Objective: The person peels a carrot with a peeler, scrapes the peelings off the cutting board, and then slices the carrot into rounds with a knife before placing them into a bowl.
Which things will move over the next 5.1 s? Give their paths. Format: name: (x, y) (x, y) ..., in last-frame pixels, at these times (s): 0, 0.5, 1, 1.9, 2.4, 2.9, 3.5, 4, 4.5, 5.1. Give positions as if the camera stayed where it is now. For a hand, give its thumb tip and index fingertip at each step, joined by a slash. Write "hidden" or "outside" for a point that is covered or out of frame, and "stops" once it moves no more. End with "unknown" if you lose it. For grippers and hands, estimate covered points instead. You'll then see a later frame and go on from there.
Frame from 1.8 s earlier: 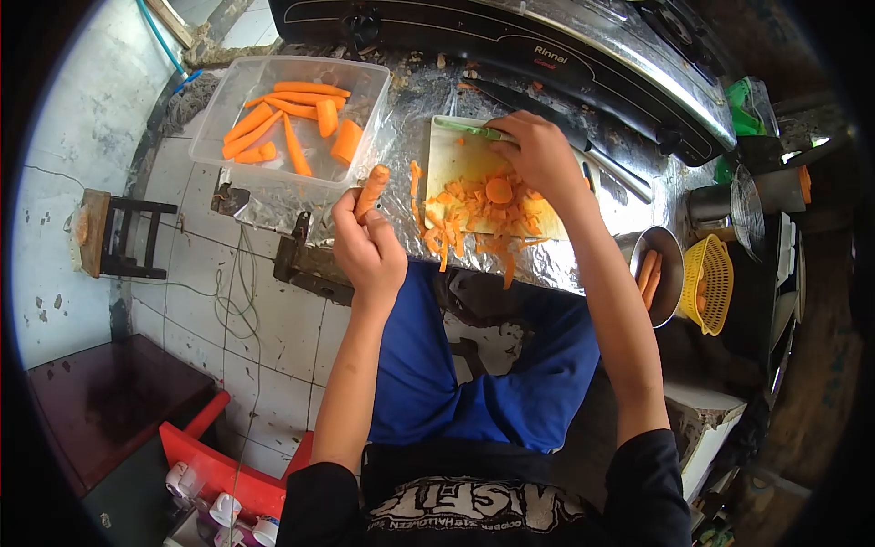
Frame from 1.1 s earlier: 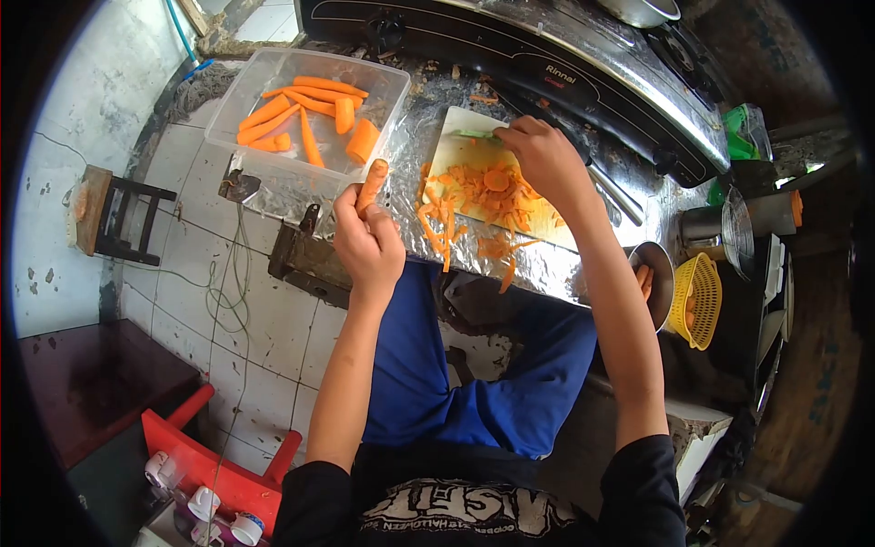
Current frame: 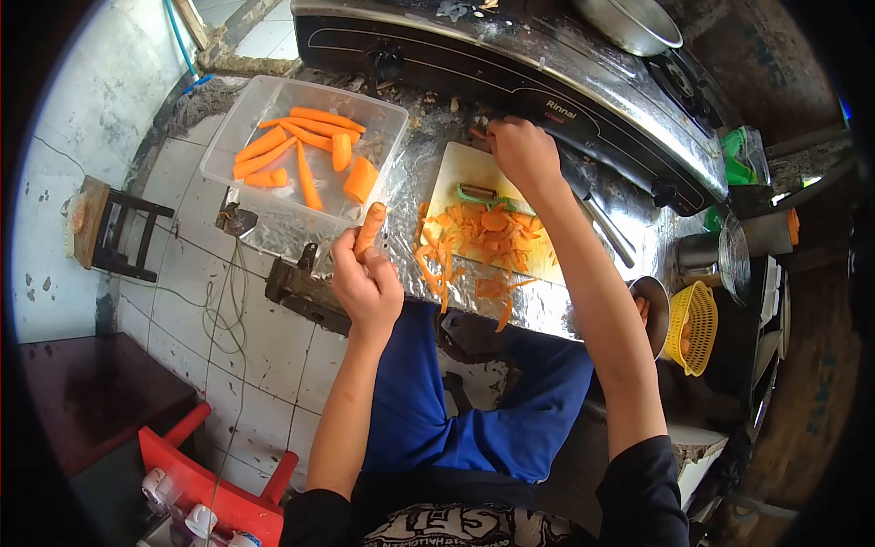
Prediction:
unpeeled carrot: (369, 230) (367, 230) (364, 228) (363, 229) (362, 229) (363, 228) (360, 228) (360, 229) (354, 238) (351, 233)
green vegetable peeler: (503, 202) (503, 202) (503, 202) (503, 202) (503, 202) (503, 202) (503, 202) (508, 205) (442, 168) (400, 217)
large pile of carrot peelings: (485, 238) (485, 238) (519, 253) (525, 262) (535, 258) (522, 261) (553, 272) (519, 302) (519, 302) (532, 288)
right hand: (499, 138)/(497, 139) (426, 204)/(425, 197) (415, 283)/(417, 241) (459, 293)/(457, 281) (455, 266)/(457, 254) (425, 219)/(428, 214) (448, 243)/(458, 237) (534, 224)/(533, 199) (454, 195)/(465, 182) (442, 264)/(471, 209)

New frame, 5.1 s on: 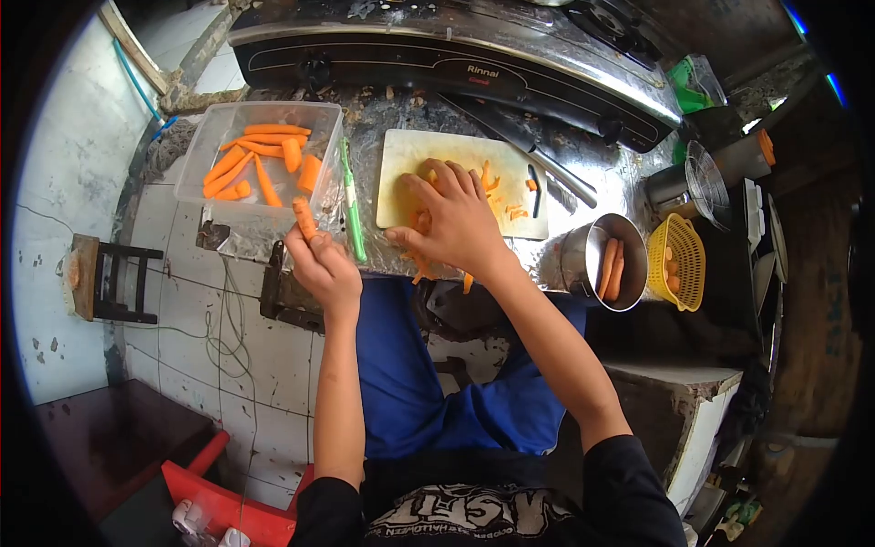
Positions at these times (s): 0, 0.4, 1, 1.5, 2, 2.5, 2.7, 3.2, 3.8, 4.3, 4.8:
large pile of carrot peelings: (444, 219) (455, 226) (489, 243) (514, 250) (569, 247) (497, 314) hidden hidden hidden hidden hidden
small bunch of carrot peel scraps: hidden hidden hidden hidden (494, 247) (494, 247) (494, 247) (494, 247) (494, 247) (494, 247) (478, 261)
right hand: (393, 234)/(411, 179) (412, 250)/(424, 210) (446, 259)/(443, 234) (493, 234)/(492, 219) (558, 220)/(547, 207) (496, 292)/(491, 285) (466, 260)/(465, 254) (470, 259)/(472, 248) (436, 316)/(438, 297) (455, 307)/(461, 292) (476, 238)/(502, 198)

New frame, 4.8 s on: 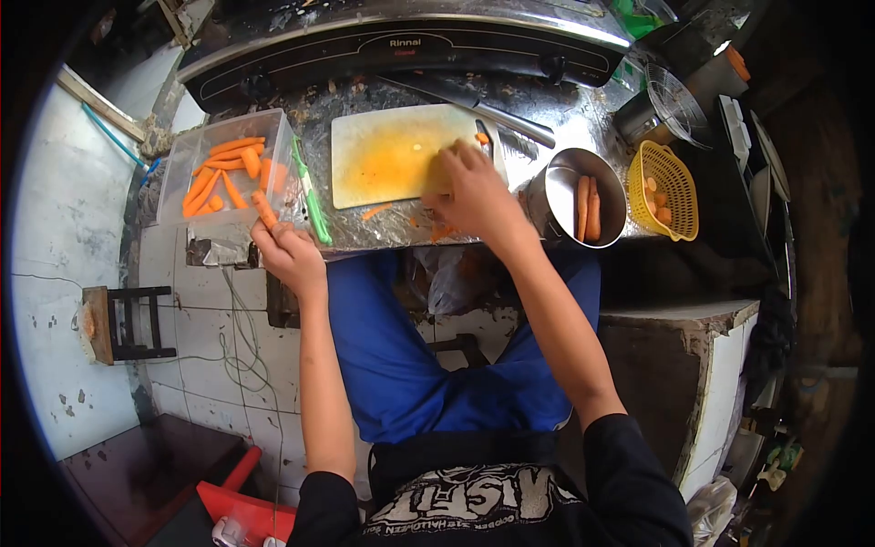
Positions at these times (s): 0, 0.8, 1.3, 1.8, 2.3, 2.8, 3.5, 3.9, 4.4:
small bunch of carrot peel scraps: (442, 223) (458, 210) (457, 212) (453, 223) (451, 228) (447, 244) (463, 277) (465, 267) hidden
right hand: (429, 199)/(446, 155) (487, 138)/(486, 139) (462, 174)/(461, 165) (470, 210)/(455, 189) (471, 229)/(456, 204) (449, 253)/(438, 223) (464, 278)/(455, 269) (466, 263)/(458, 252) (377, 255)/(361, 225)

